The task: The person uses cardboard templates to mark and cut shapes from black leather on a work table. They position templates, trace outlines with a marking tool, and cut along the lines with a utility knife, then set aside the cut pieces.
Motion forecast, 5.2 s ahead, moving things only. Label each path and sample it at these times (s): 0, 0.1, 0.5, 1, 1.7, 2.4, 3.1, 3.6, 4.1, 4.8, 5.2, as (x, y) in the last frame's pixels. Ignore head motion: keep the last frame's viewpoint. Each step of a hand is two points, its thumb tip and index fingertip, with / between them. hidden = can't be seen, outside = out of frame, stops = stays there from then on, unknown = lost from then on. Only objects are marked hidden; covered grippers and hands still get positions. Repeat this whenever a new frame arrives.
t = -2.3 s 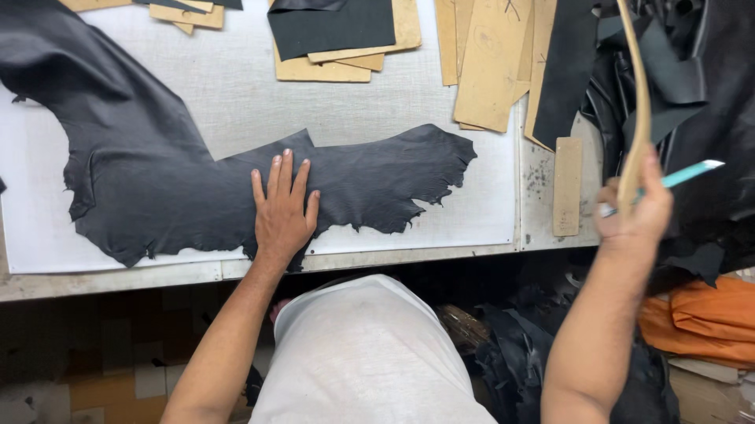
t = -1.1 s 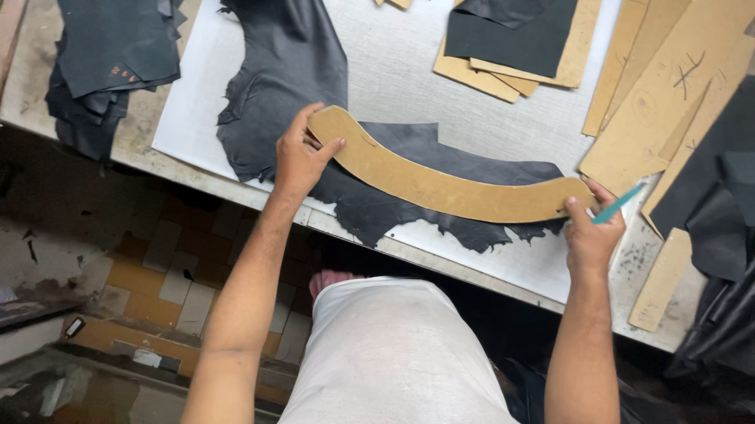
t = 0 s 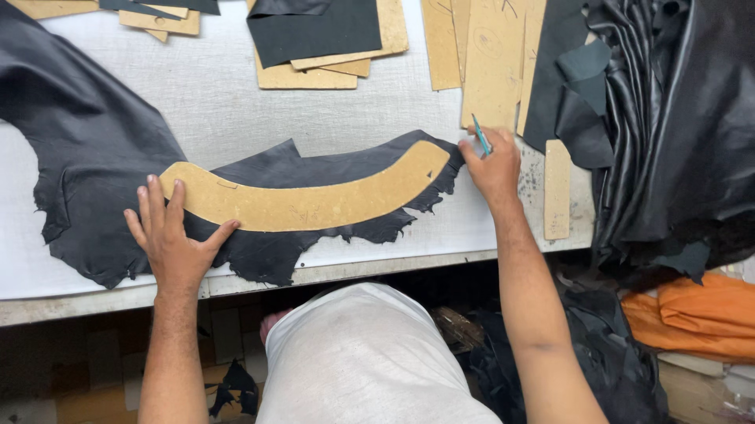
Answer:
curved cardboard template: (307, 208) (310, 210) (307, 206) (317, 207) (341, 205) (331, 208) (318, 210) (318, 210) (309, 210) (317, 207) (317, 207)
teal utility knife: (481, 137) (477, 147) (466, 154) (474, 149) (475, 147) (470, 151) (475, 148) (476, 147) (305, 154) (232, 154) (220, 168)
left hand: (241, 226)/(182, 183) (241, 227)/(182, 185) (245, 227)/(184, 186) (246, 226)/(194, 191) (245, 222)/(202, 197) (232, 214)/(193, 198) (238, 218)/(198, 199) (238, 218)/(199, 198) (266, 221)/(218, 193) (277, 224)/(227, 194) (286, 228)/(214, 188)
right hand: (464, 145)/(471, 130) (454, 155)/(465, 139) (447, 156)/(451, 147) (450, 156)/(455, 145) (454, 153)/(455, 142) (449, 156)/(451, 145) (452, 152)/(454, 141) (454, 152)/(456, 142) (311, 165)/(300, 148) (248, 145)/(211, 154) (228, 175)/(209, 165)

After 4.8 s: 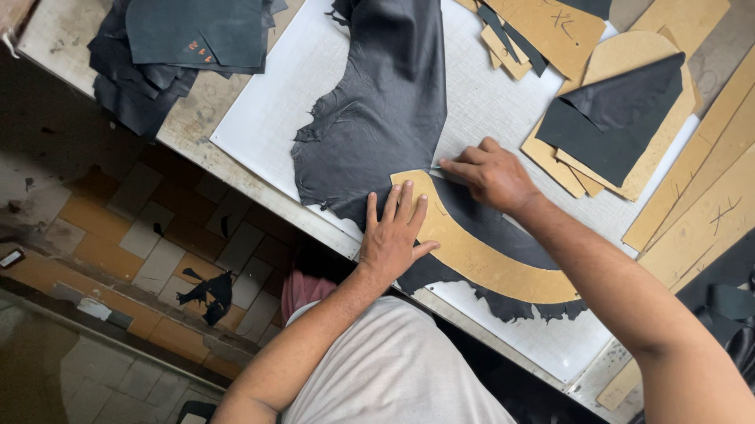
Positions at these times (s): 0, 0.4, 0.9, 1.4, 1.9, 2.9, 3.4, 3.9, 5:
teal utility knife: (454, 173) (442, 180) (492, 251) (632, 259) (412, 239) (464, 287) (530, 313) (655, 297) (602, 287)
left hand: (437, 247)/(423, 198) (441, 255)/(421, 187) (441, 256)/(417, 189) (442, 255)/(417, 187) (439, 196)/(448, 193) (465, 257)/(476, 259) (491, 272)/(543, 281) (493, 273)/(541, 279) (520, 291)/(583, 271)
right hand: (470, 176)/(441, 162) (443, 189)/(436, 171) (503, 270)/(492, 246) (637, 268)/(634, 251) (407, 241)/(412, 227) (469, 297)/(462, 276) (534, 319)/(523, 303) (626, 301)/(613, 289) (597, 290)/(595, 278)

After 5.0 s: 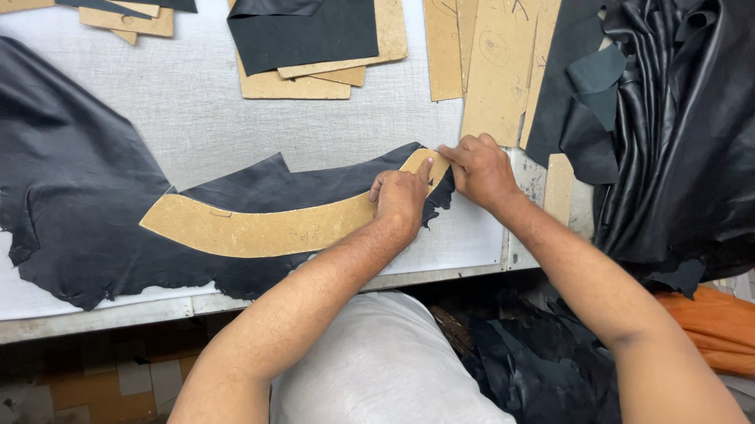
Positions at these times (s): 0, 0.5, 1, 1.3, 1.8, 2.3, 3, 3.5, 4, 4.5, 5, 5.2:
curved cardboard template: (304, 231) (304, 231) (304, 231) (304, 231) (320, 223) outside outside stops
teal utility knife: (454, 154) (453, 206) (341, 270) (333, 274) (416, 276) (415, 242) (453, 179) (533, 192) (586, 133) (407, 237) (395, 235) (391, 190)
curved black leather cut piece: hidden hidden hidden hidden hidden (355, 199) (329, 205) (368, 223) (293, 202) (293, 202) (271, 209) (296, 206)
dark green-backed leather strip: (592, 112) (592, 112) (592, 112) (592, 112) (592, 112) (592, 112) (592, 112) (592, 112) (597, 98) (406, 175) (343, 188) (351, 188)
left hand: (384, 216)/(427, 154) (377, 186)/(385, 175) (253, 303)/(257, 275) (267, 292)/(264, 271) (257, 258)/(254, 216) outside (298, 236)/(307, 213) (286, 251)/(291, 231) (179, 206)/(168, 167) (365, 259)/(352, 203) (185, 228)/(161, 222) (221, 215)/(198, 181)
right hand: (453, 161)/(442, 152) (450, 215)/(448, 199) (342, 276)/(334, 260) (339, 282)/(324, 268) (415, 290)/(420, 267) (393, 245)/(401, 228) (410, 168)/(452, 154) (497, 188)/(502, 172) (561, 138)/(604, 106) (397, 209)/(396, 200) (363, 228)/(383, 196) (371, 198)/(383, 175)

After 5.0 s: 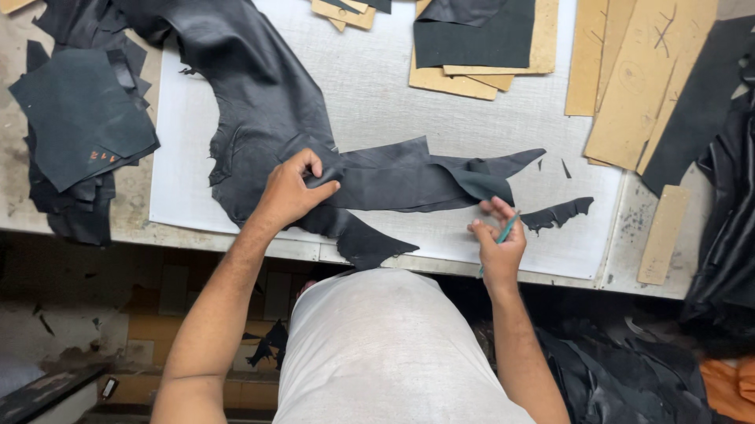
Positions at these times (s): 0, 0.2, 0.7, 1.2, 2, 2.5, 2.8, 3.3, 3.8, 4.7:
teal utility knife: (506, 231) (509, 190) (541, 212) (491, 206) (35, 54) (469, 157) (455, 165) (601, 254) (558, 214) (624, 208)
large black leather hide: (269, 106) (269, 106) (269, 106) (269, 106) (269, 106) (269, 106) (269, 106) (269, 106) (274, 129) (282, 188)
curved black leather cut piece: (395, 188) (415, 190) (422, 197) (297, 162) (68, 121) (78, 131) stops
pointed black leather offcut: (413, 153) (413, 153) (413, 153) (413, 153) (413, 153) (413, 153) (431, 169) (571, 262) hidden hidden
dark green-backed leather strip: (472, 179) (475, 181) (459, 198) (301, 144) (63, 112) (77, 129) stops
left hand: (334, 188)/(315, 179) (360, 184)/(351, 152) (402, 196)/(408, 184) (282, 151)/(276, 139) (79, 168)/(26, 137) (279, 175)/(282, 165) (417, 163)/(419, 132) (412, 275)/(421, 232) (250, 198)/(235, 202) (307, 403)/(315, 378)
right hand: (477, 219)/(500, 194) (487, 195)/(504, 175) (516, 222)/(524, 221) (466, 196)/(469, 180) (66, 70)/(51, 23) (454, 152)/(459, 140) (436, 170)/(449, 168) (569, 247)/(584, 257) (548, 204)/(556, 201) (320, 144)/(276, 171)

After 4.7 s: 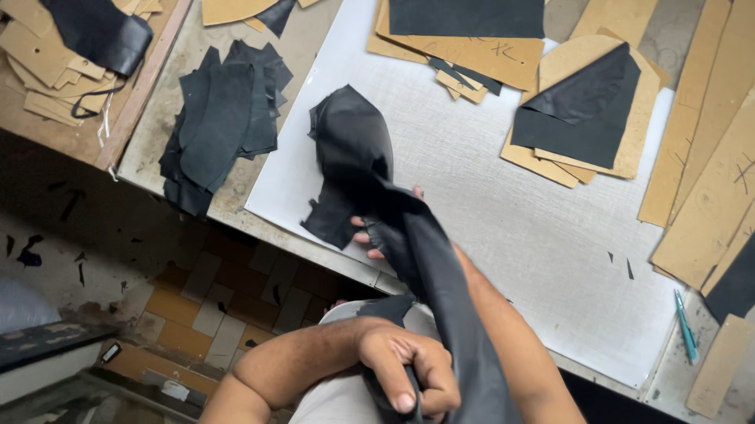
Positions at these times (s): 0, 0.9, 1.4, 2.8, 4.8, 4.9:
large black leather hide: (395, 218) (394, 224) (400, 210) (461, 188) (478, 154) (471, 156)
left hand: (404, 412)/(396, 394) (302, 206)/(293, 178) (380, 278)/(348, 218) (345, 256)/(333, 206) (502, 45)/(522, 4) (486, 104)/(504, 71)
right hand: (420, 189)/(371, 201) (539, 222)/(535, 213) (411, 234)/(404, 240) (573, 292)/(580, 283) (570, 288)/(561, 276) (551, 284)/(553, 274)

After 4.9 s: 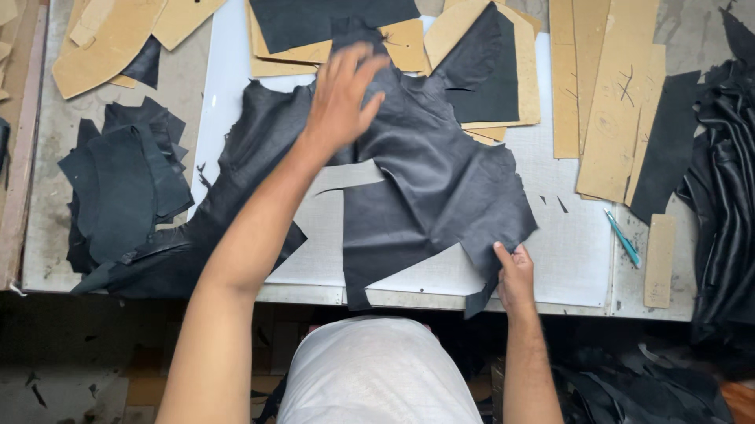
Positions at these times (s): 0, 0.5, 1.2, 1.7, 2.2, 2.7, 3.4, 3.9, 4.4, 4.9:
large black leather hide: (389, 147) (367, 153) (369, 164) (375, 177) (381, 160) (383, 155) (391, 152) (382, 169) (388, 166) (392, 158)
left hand: (379, 98)/(382, 63) (360, 230)/(346, 221) (356, 107)/(314, 66) (363, 81)/(344, 65) (403, 118)/(396, 73) (323, 245)/(306, 245) (363, 229)/(351, 233) (330, 256)/(312, 250) (335, 265)/(331, 243) (503, 252)/(498, 205)
right hand: (498, 241)/(497, 231) (481, 255)/(484, 254) (477, 220)/(502, 206) (476, 223)/(488, 224) (500, 211)/(512, 201) (498, 220)/(510, 207) (501, 229)/(500, 222) (502, 234)/(504, 227) (504, 243)/(504, 236) (532, 163)/(555, 143)

